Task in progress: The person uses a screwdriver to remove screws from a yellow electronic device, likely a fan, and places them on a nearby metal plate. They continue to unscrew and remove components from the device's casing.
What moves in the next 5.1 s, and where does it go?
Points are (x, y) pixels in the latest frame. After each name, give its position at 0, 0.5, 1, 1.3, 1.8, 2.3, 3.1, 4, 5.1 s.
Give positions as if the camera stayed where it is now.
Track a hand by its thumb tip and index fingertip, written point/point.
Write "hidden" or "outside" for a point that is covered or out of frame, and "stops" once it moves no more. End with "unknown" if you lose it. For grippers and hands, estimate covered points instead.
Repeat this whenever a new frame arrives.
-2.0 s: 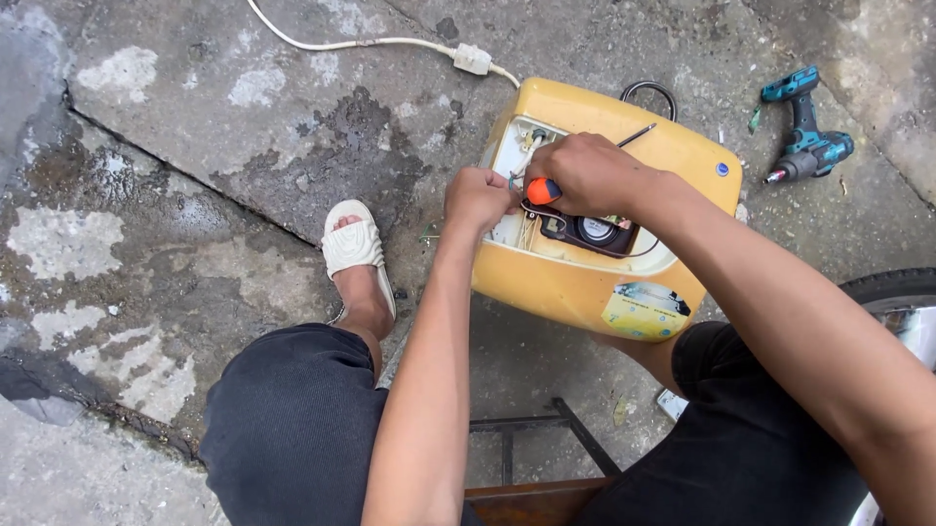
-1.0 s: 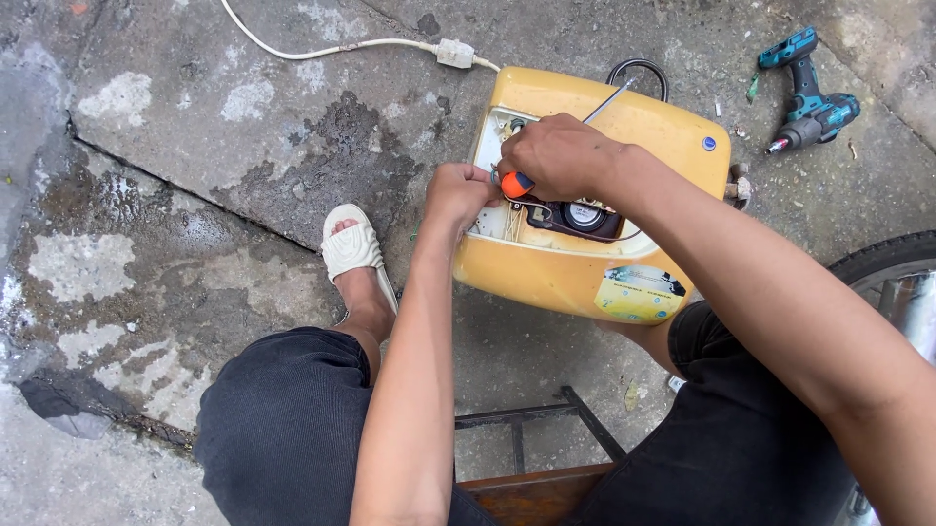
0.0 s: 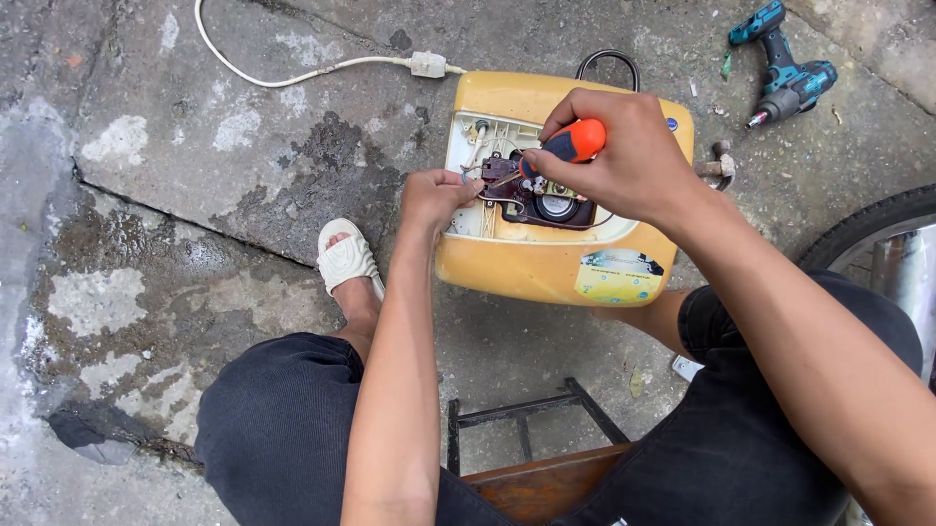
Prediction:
orange and blue screwdriver: (544, 156) (540, 156) (539, 162) (527, 173) (495, 160) hidden hidden hidden hidden
left hand: (484, 184)/(469, 188) (484, 182)/(466, 186) (484, 182)/(468, 185) (482, 184)/(472, 183) (481, 180)/(465, 183) (477, 179)/(469, 183) (469, 173)/(473, 184) stops
right hand: (530, 158)/(551, 146) (537, 152)/(551, 143) (534, 166)/(545, 151) (534, 190)/(529, 163) (483, 175)/(492, 130) (472, 168)/(482, 112) (470, 147)/(515, 121) (505, 161)/(499, 137) (478, 154)/(513, 134)

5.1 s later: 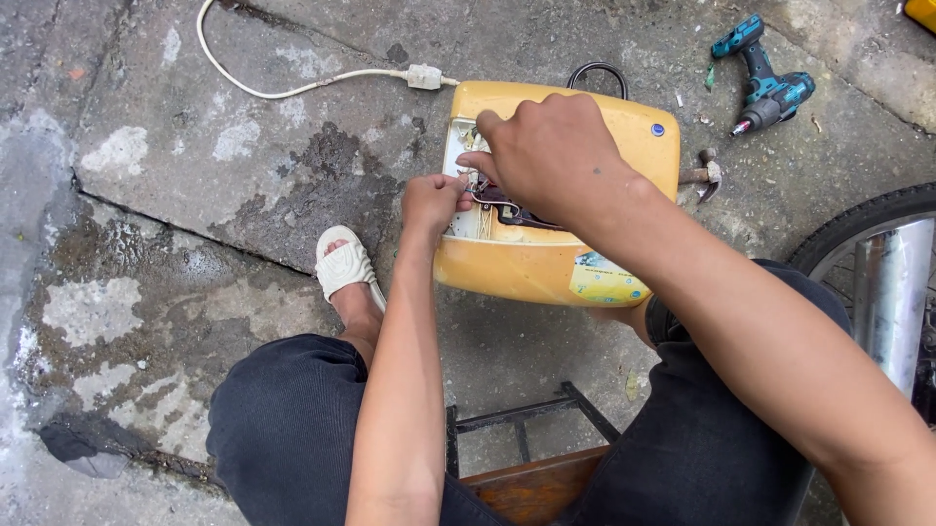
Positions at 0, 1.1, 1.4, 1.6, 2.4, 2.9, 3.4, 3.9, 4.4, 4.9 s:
orange and blue screwdriver: hidden hidden hidden (505, 156) hidden hidden hidden (688, 170) (715, 140) (694, 148)
left hand: (462, 181)/(469, 189) (468, 178)/(471, 193) (467, 179)/(471, 193) (463, 184)/(471, 197) (467, 180)/(471, 201) (467, 180)/(471, 199) (456, 191)/(472, 200) (463, 182)/(462, 192) (460, 170)/(463, 186) (467, 188)/(452, 199)
right hand: (476, 156)/(509, 137) (491, 176)/(497, 167) (503, 169)/(507, 160) (511, 164)/(508, 154) (491, 171)/(500, 158) (494, 171)/(509, 166) (481, 168)/(483, 147) (686, 184)/(711, 194) (718, 154)/(734, 150) (698, 162)/(711, 165)

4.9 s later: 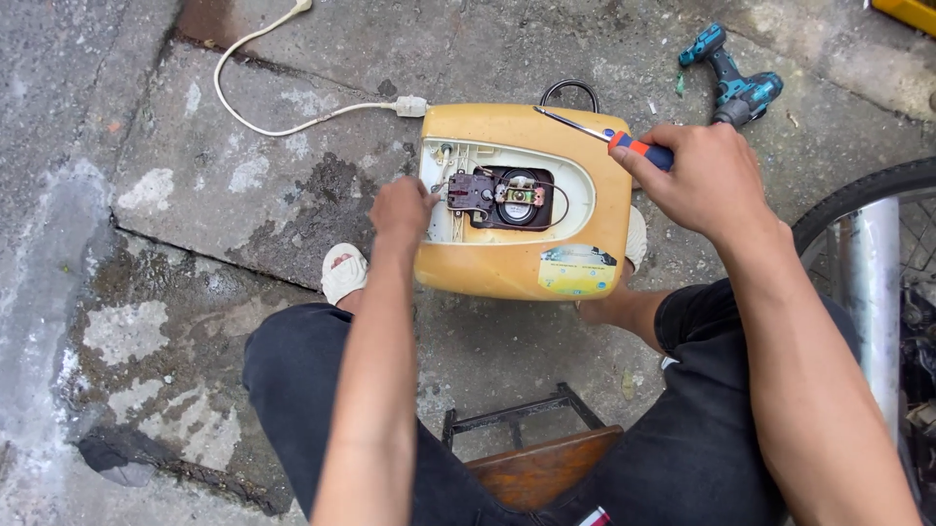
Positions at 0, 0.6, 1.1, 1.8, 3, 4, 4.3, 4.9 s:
orange and blue screwdriver: (617, 140) (642, 115) (633, 113) (635, 141) (565, 165) (628, 162) (648, 134) (879, 328)
left hand: (441, 197)/(429, 207) (381, 230)/(390, 212) (402, 205)/(401, 216) (463, 279)/(454, 241) (451, 227)/(441, 208) (433, 232)/(460, 197) (463, 222)/(471, 187) (495, 245)/(467, 194)
right hand: (618, 152)/(637, 155) (640, 137)/(660, 136) (633, 134)/(654, 131) (609, 171)/(634, 176) (577, 183)/(582, 171) (627, 183)/(648, 180) (645, 156)/(666, 154) (841, 310)/(827, 323)

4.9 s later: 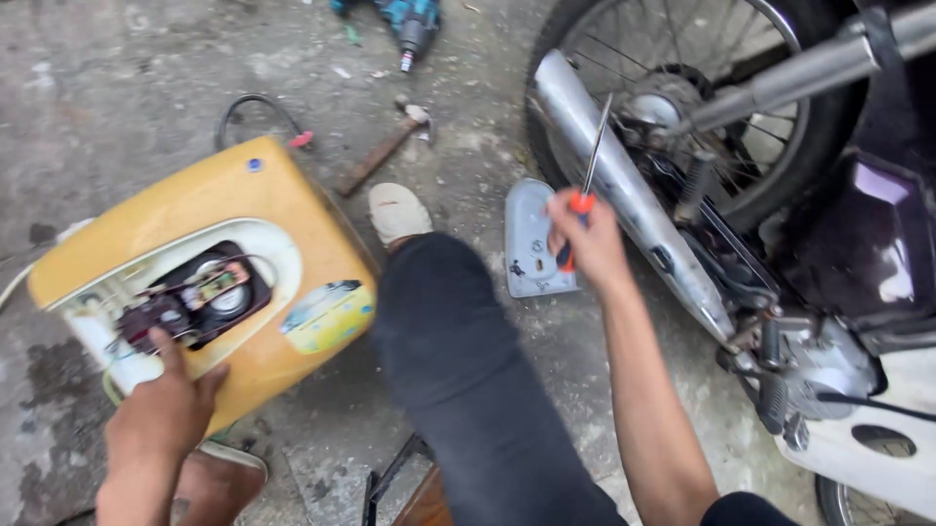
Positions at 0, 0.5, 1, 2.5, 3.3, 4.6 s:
orange and blue screwdriver: (584, 199) (582, 313) (530, 263) (105, 206) (40, 239) (4, 277)
small black plastic clamp: hidden (517, 269) (517, 269) (188, 229) (154, 246) (127, 244)
left hand: (224, 361)/(159, 328) (221, 364)/(156, 329) (222, 369)/(157, 331) (86, 280)/(75, 242) outside outside
right hand: (550, 203)/(550, 218) (563, 311)/(559, 312) (520, 274)/(526, 272) (77, 283)/(75, 262) (15, 328)/(17, 297) outside

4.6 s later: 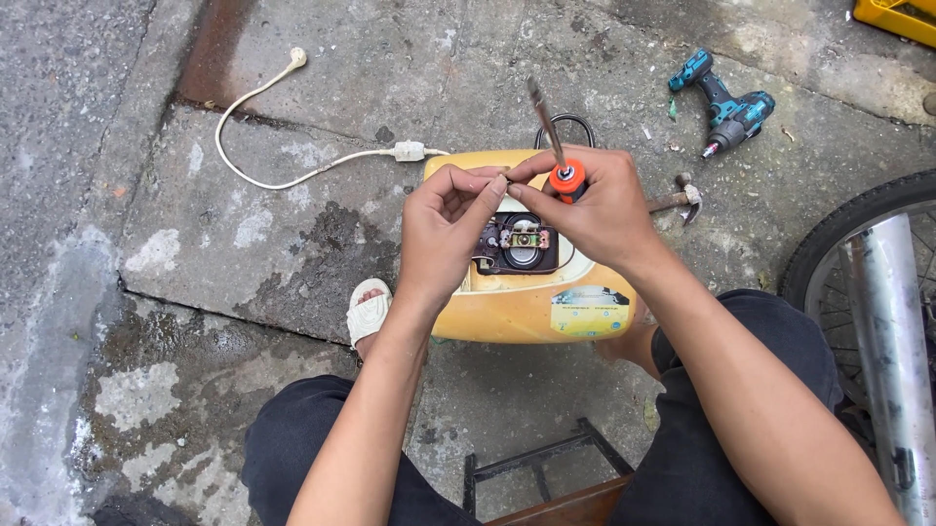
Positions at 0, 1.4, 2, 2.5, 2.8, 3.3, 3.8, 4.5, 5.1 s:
orange and blue screwdriver: (563, 169) (543, 179) (537, 157) (535, 174) (533, 178) (536, 172) (539, 179) (465, 193) (463, 189)
small black plastic clamp: (505, 177) (460, 186) (450, 211) (461, 230) (450, 221) (453, 223) (453, 220) (476, 220) (479, 218)
left hand: (507, 184)/(497, 188) (455, 182)/(439, 178) (440, 209)/(443, 202) (449, 225)/(452, 219) (439, 213)/(439, 208) (442, 213)/(433, 212) (448, 213)/(435, 215) stops
right hand: (517, 188)/(511, 174) (511, 186)/(512, 178) (522, 176)/(521, 166) (527, 192)/(531, 183) (530, 195)/(533, 188) (530, 187)/(533, 181) (533, 199)/(536, 188) (468, 207)/(466, 204) (463, 205)/(467, 201)

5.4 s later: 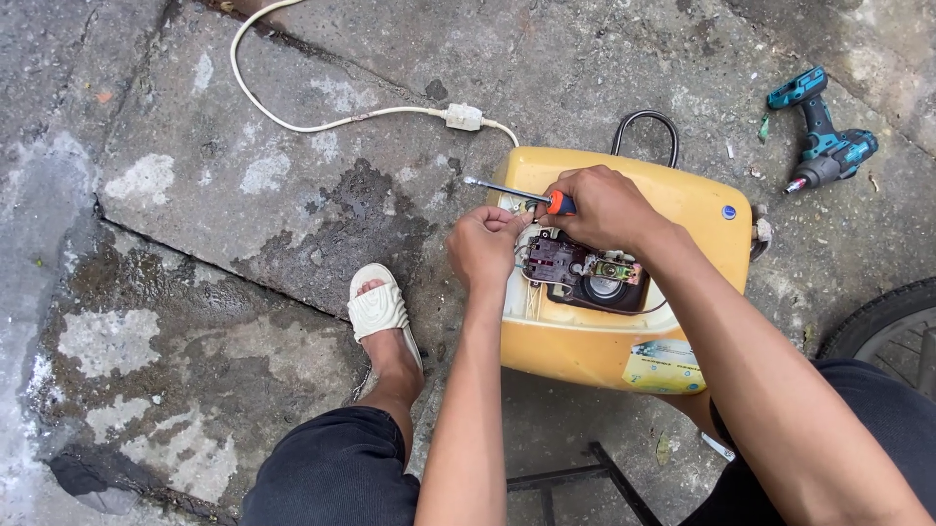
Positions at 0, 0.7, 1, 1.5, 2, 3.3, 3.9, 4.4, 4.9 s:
orange and blue screwdriver: (551, 200) (543, 200) (549, 187) (579, 177) (614, 220) hidden hidden hidden hidden
left hand: (527, 218)/(513, 222) (523, 219)/(516, 217) (526, 222)/(536, 220) (531, 225)/(536, 221) (530, 228)/(531, 221) stops
right hand: (548, 222)/(551, 218) (544, 219)/(554, 219) (542, 222)/(558, 204) (594, 197)/(588, 165) (633, 235)/(622, 211) (567, 192)/(568, 203) (526, 199)/(567, 185) (554, 211)/(573, 213) (575, 217)/(545, 201)

